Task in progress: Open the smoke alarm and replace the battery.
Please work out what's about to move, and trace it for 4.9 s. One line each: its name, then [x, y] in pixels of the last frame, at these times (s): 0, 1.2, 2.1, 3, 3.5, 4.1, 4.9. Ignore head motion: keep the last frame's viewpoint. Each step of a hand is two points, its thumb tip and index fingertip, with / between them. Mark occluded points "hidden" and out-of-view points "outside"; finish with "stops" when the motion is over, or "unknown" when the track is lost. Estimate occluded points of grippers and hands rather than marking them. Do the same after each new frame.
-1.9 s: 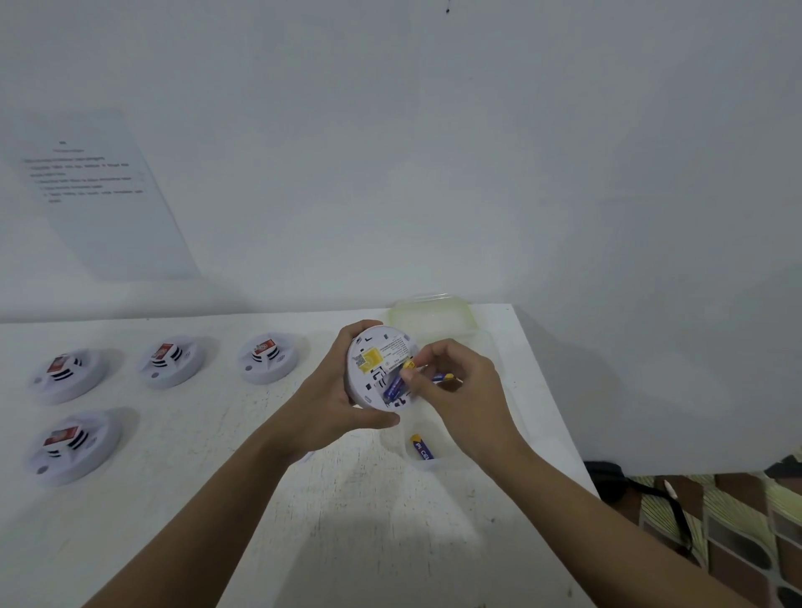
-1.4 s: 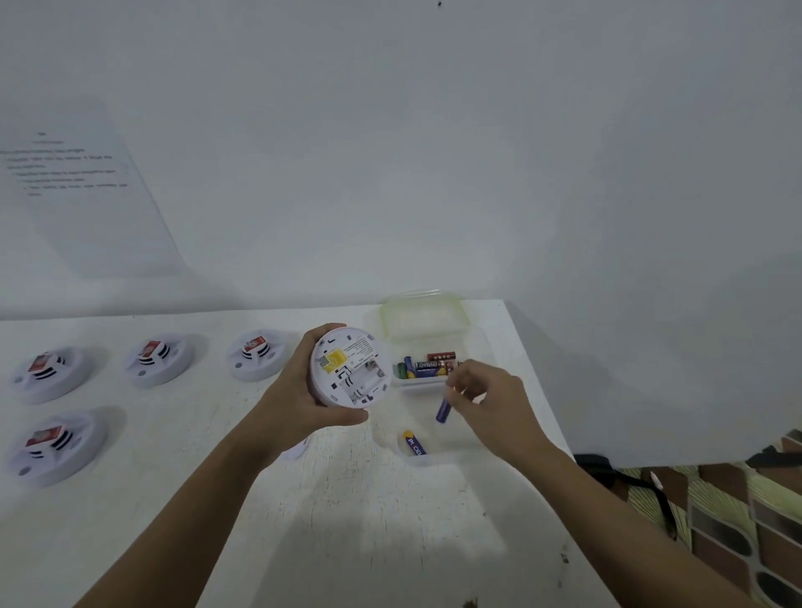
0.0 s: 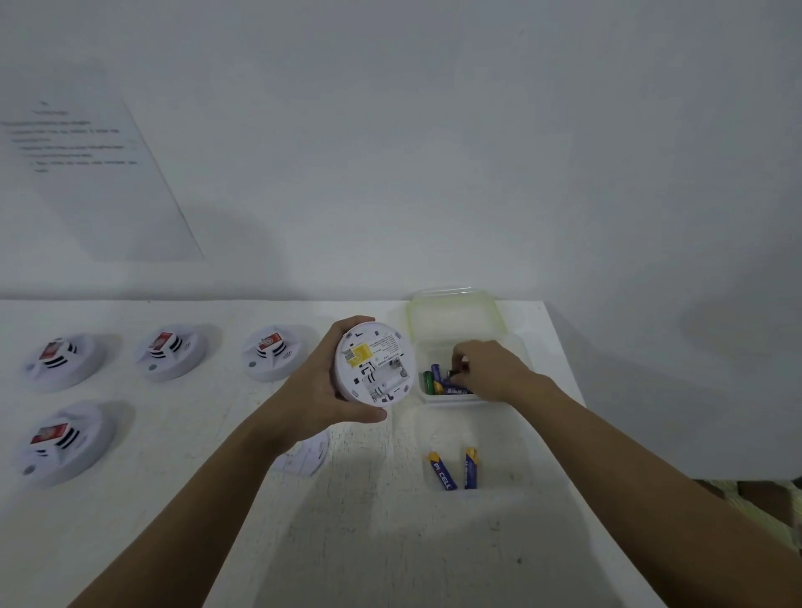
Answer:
white round smoke alarm: [375, 364] [396, 359] [393, 371] [378, 347] [381, 347] [394, 348] [402, 372]
black battery: [456, 372] [427, 371] [411, 397] [393, 363] [395, 364] [409, 370] [420, 398]
blue and yellow battery: [436, 375] [436, 375] [436, 375] [436, 375] [438, 372] [435, 356] [424, 370]
left hand: [385, 417]/[378, 329] [413, 422]/[397, 319] [408, 429]/[394, 330] [390, 397]/[378, 316] [391, 397]/[382, 318] [407, 404]/[397, 315] [418, 428]/[412, 336]
right hand: [452, 377]/[457, 369] [435, 380]/[459, 346] [421, 396]/[424, 390] [442, 371]/[435, 362] [440, 385]/[435, 367] [440, 339]/[437, 332] [428, 373]/[421, 356]

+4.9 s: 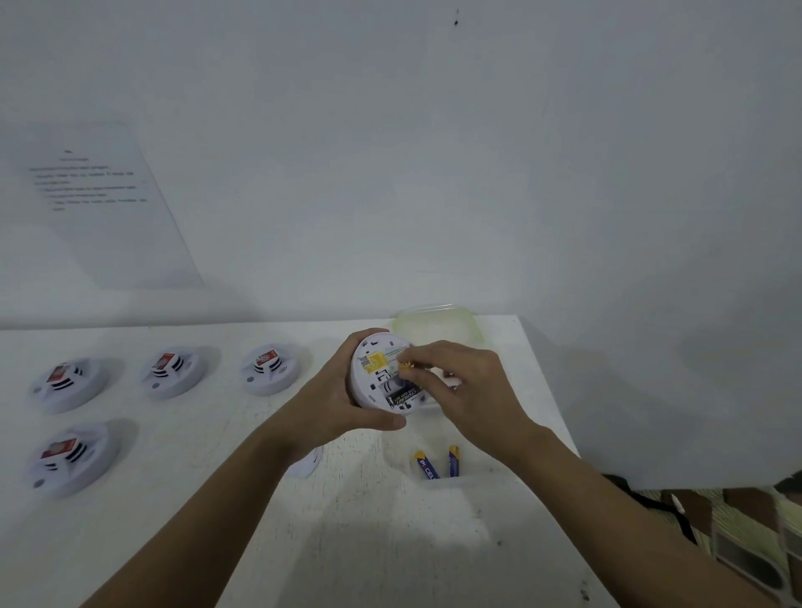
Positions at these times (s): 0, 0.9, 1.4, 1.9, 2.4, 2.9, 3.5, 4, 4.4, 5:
white round smoke alarm: [387, 372] [378, 365] [331, 367] [190, 411] [188, 420] [194, 393] [204, 375] [209, 371] stops
white plastic alarm back plate: [305, 461] [305, 461] [305, 461] [305, 461] [302, 452] [248, 377] [234, 366] [258, 352] [258, 362] [236, 366]
black battery: [403, 394] [397, 386] [349, 387] [212, 427] [204, 437] [208, 415] [217, 401] [226, 390] [226, 397] hidden
blue and yellow battery: [406, 369] [390, 373] [342, 376] [203, 418] [196, 427] [199, 406] [209, 392] [217, 380] [214, 389] hidden
left hand: [403, 420]/[395, 341] [388, 417]/[380, 331] [348, 421]/[330, 332] [208, 466]/[194, 378] [198, 474]/[193, 388] [212, 443]/[202, 353] [227, 420]/[211, 332] [232, 417]/[214, 333] [231, 422]/[216, 337] [232, 414]/[215, 332]
right hand: [409, 370]/[403, 356] [375, 387]/[417, 340] [357, 358]/[374, 346] [275, 449]/[292, 424] [276, 476]/[306, 440] [205, 403]/[230, 357] [188, 387]/[213, 349] [245, 334]/[239, 338] [248, 343]/[234, 326] [205, 364]/[209, 343]

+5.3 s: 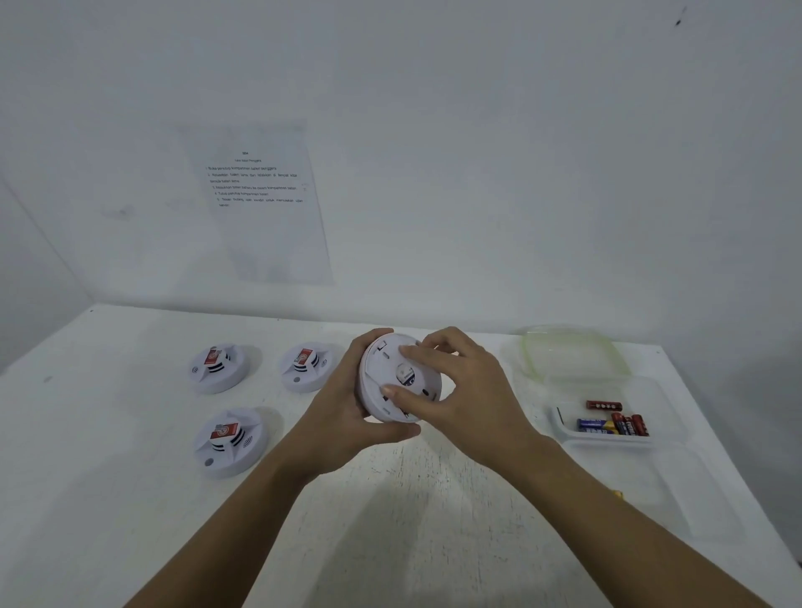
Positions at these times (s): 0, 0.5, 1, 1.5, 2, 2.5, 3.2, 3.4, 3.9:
white round smoke alarm: [397, 379] [398, 370] [399, 359] [400, 371] [405, 376] [406, 379] [403, 387] [398, 372] [384, 387]
white plastic alarm back plate: [403, 374] [406, 366] [408, 355] [408, 366] [413, 371] [411, 373] [407, 387] [403, 383] hidden
left hand: [416, 425]/[397, 340] [417, 416]/[399, 333] [418, 409]/[403, 323] [417, 422]/[407, 333] [428, 426]/[409, 332] [429, 427]/[410, 334] [394, 428]/[390, 357] [352, 376]/[368, 358] [367, 398]/[355, 359]
right hand: [387, 387]/[399, 345] [387, 377]/[409, 328] [386, 368]/[413, 332] [385, 383]/[410, 344] [387, 380]/[428, 354] [387, 364]/[432, 358] [404, 384]/[408, 355] [407, 382]/[411, 343] [419, 396]/[402, 353]

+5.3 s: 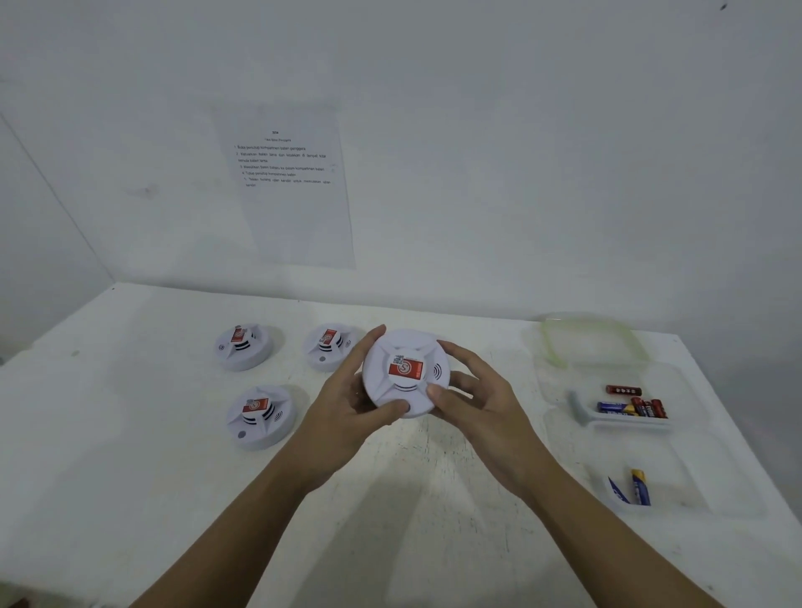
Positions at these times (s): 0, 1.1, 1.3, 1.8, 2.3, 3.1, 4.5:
white round smoke alarm: [406, 372] [411, 362] [409, 361] [407, 371] [409, 376] [407, 379] [387, 423]
left hand: [408, 402]/[390, 334] [403, 392]/[388, 327] [401, 386]/[386, 324] [405, 414]/[380, 337] [413, 424]/[391, 342] [411, 428]/[386, 341] [388, 465]/[385, 406]
right hand: [427, 386]/[434, 341] [428, 378]/[441, 338] [429, 377]/[441, 336] [421, 398]/[433, 343] [417, 420]/[430, 345] [418, 419]/[431, 347] [387, 452]/[405, 410]

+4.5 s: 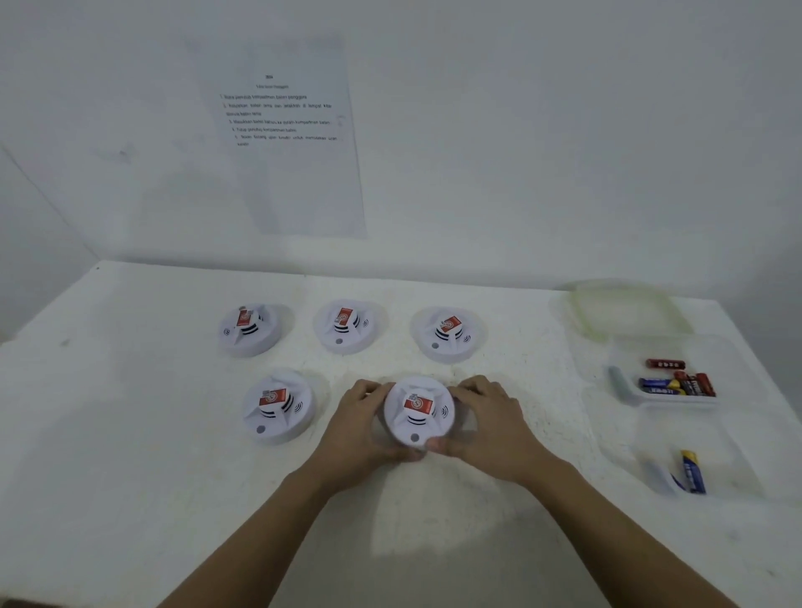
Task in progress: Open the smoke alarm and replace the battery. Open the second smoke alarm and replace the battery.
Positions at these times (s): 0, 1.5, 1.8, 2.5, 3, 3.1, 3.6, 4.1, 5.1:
white round smoke alarm: [277, 406] [264, 369] [322, 339] [496, 353] [517, 348] [515, 346] [506, 339] [531, 335] [706, 380]
white plastic alarm back plate: hidden hidden [335, 339] [516, 351] [534, 346] [532, 344] [526, 338] [553, 331] [752, 384]
left hand: [422, 456]/[413, 391] [283, 405]/[269, 333] [331, 339]/[328, 285] [514, 399]/[490, 303] [535, 407]/[507, 295] [532, 402]/[508, 290] [521, 390]/[503, 293] [548, 384]/[526, 289] [724, 438]/[718, 337]
right hand: [421, 444]/[434, 394] [295, 380]/[301, 340] [347, 332]/[353, 294] [498, 377]/[519, 319] [508, 377]/[530, 306] [505, 373]/[528, 302] [496, 363]/[521, 305] [518, 345]/[555, 311] [702, 390]/[716, 363]

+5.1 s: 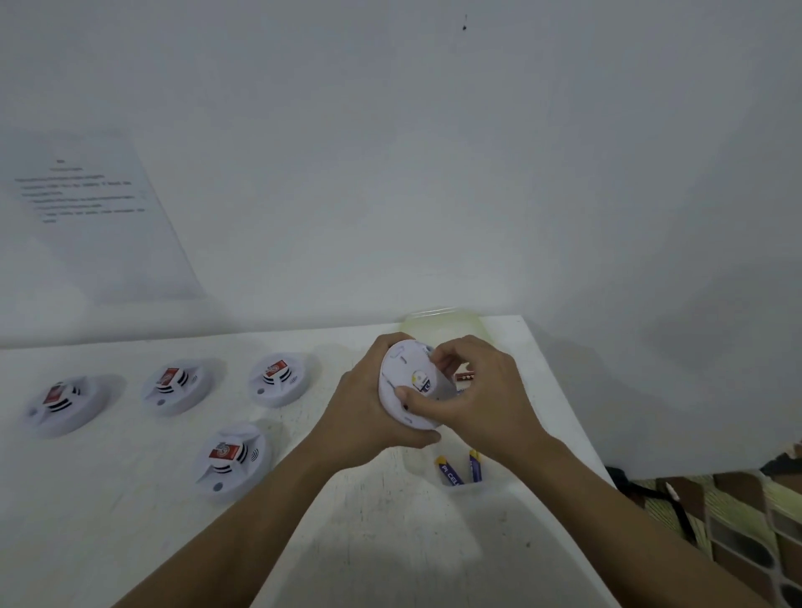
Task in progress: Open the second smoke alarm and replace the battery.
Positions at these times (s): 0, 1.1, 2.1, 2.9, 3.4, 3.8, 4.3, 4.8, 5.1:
white round smoke alarm: [414, 384] [394, 372] [380, 378] [310, 384] [295, 398] [331, 387] [380, 368] [404, 367] [407, 370]
white plastic alarm back plate: [420, 381] [398, 369] [388, 373] [377, 352] [353, 448] [367, 460] stops
left hand: [438, 430]/[424, 347] [415, 419]/[400, 337] [401, 428]/[392, 343] [335, 435]/[313, 344] [318, 449]/[298, 358] [353, 438]/[333, 350] [398, 419]/[381, 329] [422, 413]/[404, 333] [427, 418]/[407, 334]
right hand: [399, 392]/[428, 368] [387, 393]/[403, 350] [374, 397]/[393, 356] [373, 352]/[379, 334] [346, 467]/[357, 437] [383, 404]/[393, 400] [404, 393]/[408, 362] [420, 393]/[434, 370] [429, 378]/[442, 371]

